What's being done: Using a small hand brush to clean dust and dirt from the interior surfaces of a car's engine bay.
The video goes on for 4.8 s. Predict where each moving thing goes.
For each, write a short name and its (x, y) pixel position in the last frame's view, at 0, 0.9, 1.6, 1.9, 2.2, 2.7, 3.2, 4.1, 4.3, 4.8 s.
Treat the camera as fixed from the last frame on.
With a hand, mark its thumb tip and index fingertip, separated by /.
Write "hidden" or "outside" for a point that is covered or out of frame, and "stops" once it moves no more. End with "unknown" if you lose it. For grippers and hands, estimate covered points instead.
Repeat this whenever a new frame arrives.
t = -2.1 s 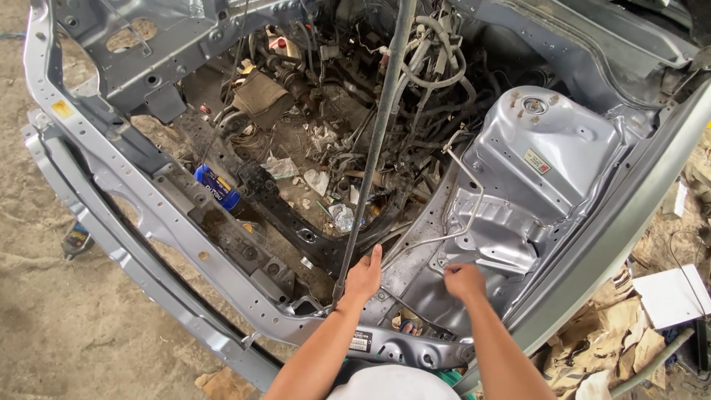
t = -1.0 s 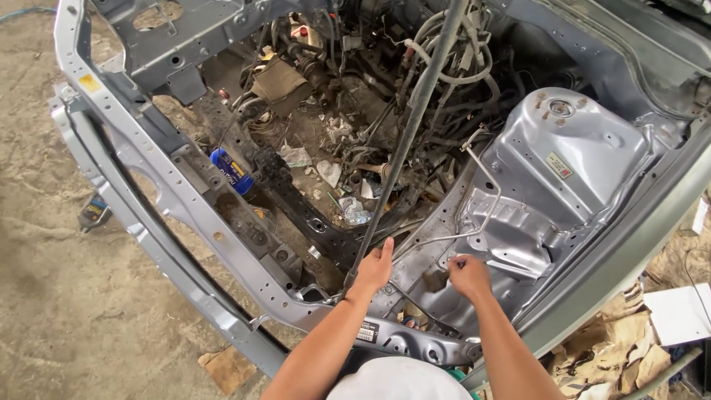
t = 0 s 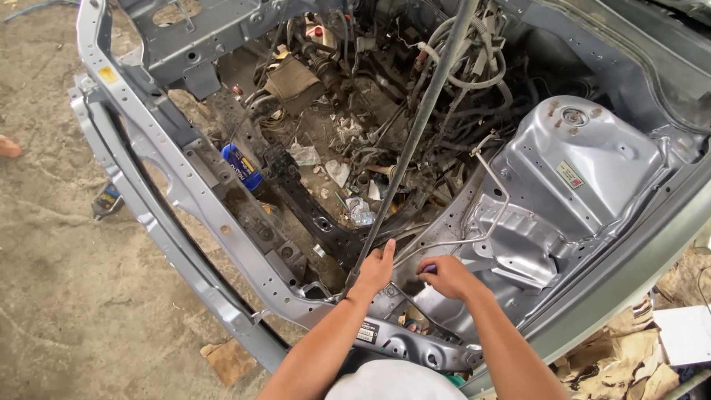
small paintbrush with purple-tipped handle: (420, 276) (471, 246) (451, 245) (449, 250) (446, 257) (449, 265) (456, 261) (448, 297) (419, 285) (424, 281)
right hand: (420, 276)/(416, 274) (470, 253)/(467, 253) (458, 271)/(453, 253) (462, 263)/(453, 257) (452, 270)/(448, 268) (454, 277)/(453, 280) (460, 272)/(458, 271) (447, 295)/(452, 298) (426, 282)/(431, 287) (430, 281)/(431, 274)

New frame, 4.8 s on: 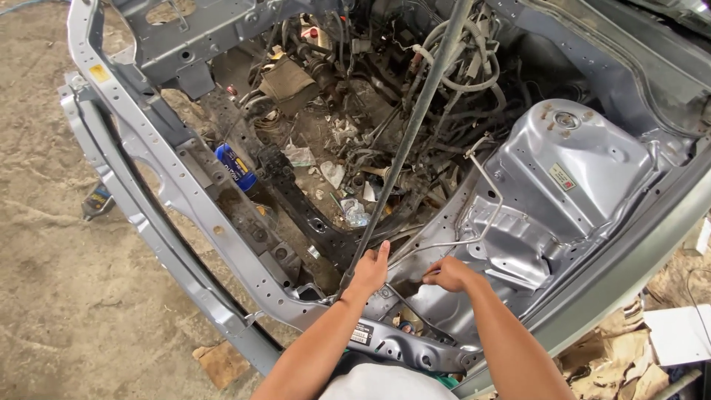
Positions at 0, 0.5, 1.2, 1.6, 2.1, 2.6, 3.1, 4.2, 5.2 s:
small paintbrush with purple-tipped handle: (418, 282) (420, 278) (421, 280) (418, 277) (429, 295) (434, 298) (433, 303) (397, 276) (398, 298)
right hand: (424, 282)/(425, 275) (433, 279)/(436, 275) (434, 281)/(438, 279) (427, 278)/(430, 275) (436, 291)/(434, 290) (438, 284)/(440, 282) (434, 296)/(437, 288) (396, 276)/(399, 277) (399, 302)/(394, 297)

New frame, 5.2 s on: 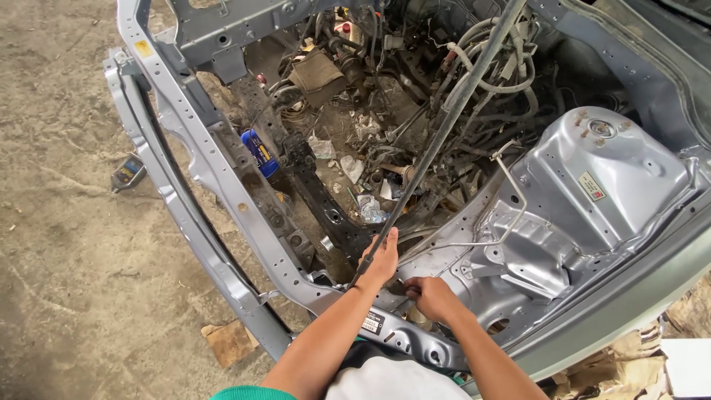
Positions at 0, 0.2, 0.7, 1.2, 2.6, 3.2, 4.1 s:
small paintbrush with purple-tipped handle: (408, 290) (407, 287) (414, 277) (408, 269) (423, 246) (401, 233) (432, 262)
left hand: (397, 229)/(391, 247) (397, 230)/(390, 248) (395, 229)/(394, 252) (392, 225)/(389, 243) (389, 224)/(387, 237) (376, 221)/(376, 229) (376, 216)/(378, 227)
right hand: (408, 294)/(404, 289) (413, 291)/(408, 286) (411, 278)/(406, 271) (403, 271)/(400, 266) (425, 257)/(426, 250) (390, 241)/(396, 242) (438, 247)/(444, 258)

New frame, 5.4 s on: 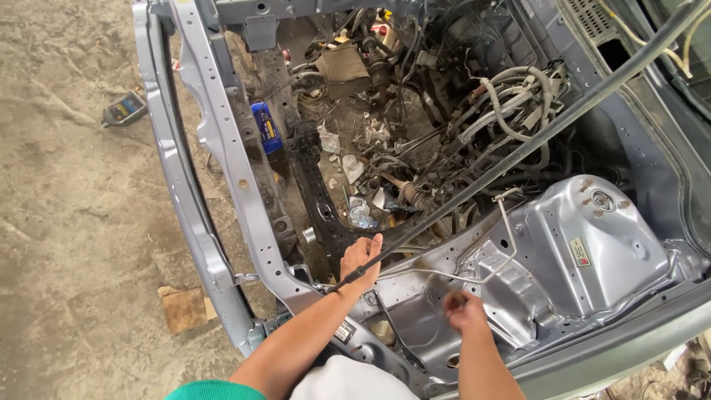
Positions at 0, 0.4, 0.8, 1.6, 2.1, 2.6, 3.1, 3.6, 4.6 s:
small paintbrush with purple-tipped handle: (453, 300) (441, 295) (437, 291) (482, 279) (446, 277) (422, 266) (404, 250) (422, 268) (424, 287)
left hand: (379, 233)/(376, 251) (382, 233)/(377, 247) (387, 236)/(380, 256) (391, 235)/(384, 260) (388, 234)/(379, 253) (384, 234)/(378, 246) (378, 231)/(370, 235) (377, 232)/(372, 237) (380, 233)/(377, 243)
right hand: (463, 289)/(458, 291) (468, 290)/(462, 306) (452, 293)/(443, 297) (488, 289)/(487, 285) (442, 282)/(442, 289) (427, 265)/(427, 271) (399, 254)/(403, 262) (421, 268)/(419, 278) (439, 288)/(436, 294)

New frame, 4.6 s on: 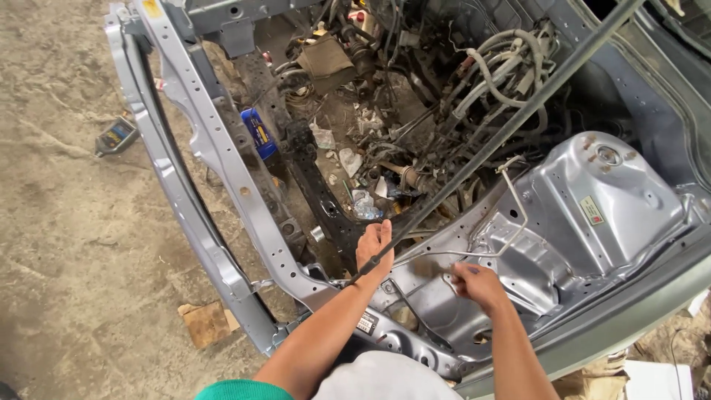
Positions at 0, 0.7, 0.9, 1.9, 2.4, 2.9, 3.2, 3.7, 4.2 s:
small paintbrush with purple-tipped handle: (438, 268) (444, 274) (418, 258) (398, 261) (405, 265) (432, 273) (454, 271) (414, 279) (430, 280)
right hand: (452, 266)/(451, 273) (444, 270)/(449, 278) (441, 257)/(436, 261) (393, 271)/(395, 267) (403, 273)/(405, 270) (447, 281)/(445, 280) (458, 282)/(459, 292) (425, 286)/(418, 282) (435, 284)/(433, 287)

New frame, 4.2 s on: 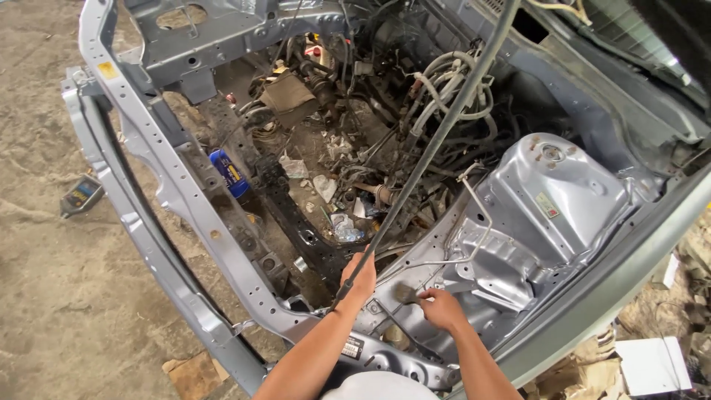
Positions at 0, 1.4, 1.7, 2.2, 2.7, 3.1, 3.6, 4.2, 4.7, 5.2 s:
small paintbrush with purple-tipped handle: (413, 296) (514, 232) (513, 236) (502, 246) (495, 250) (497, 267) (401, 285) (423, 287) (403, 292) (382, 305)
left hand: (368, 245)/(372, 264) (387, 253)/(381, 273) (387, 253)/(381, 276) (383, 254)/(377, 281) (388, 277)/(372, 276) (386, 305)/(372, 291) (365, 312)/(358, 305) (363, 303)/(360, 296) (352, 303)/(349, 300) (353, 305)/(351, 303)
right hand: (418, 298)/(417, 302) (519, 234)/(518, 230) (523, 227)/(520, 228) (524, 229)/(517, 234) (502, 248)/(499, 242) (505, 268)/(504, 265) (400, 287)/(399, 280) (434, 285)/(434, 288) (406, 285)/(405, 290) (379, 309)/(385, 309)

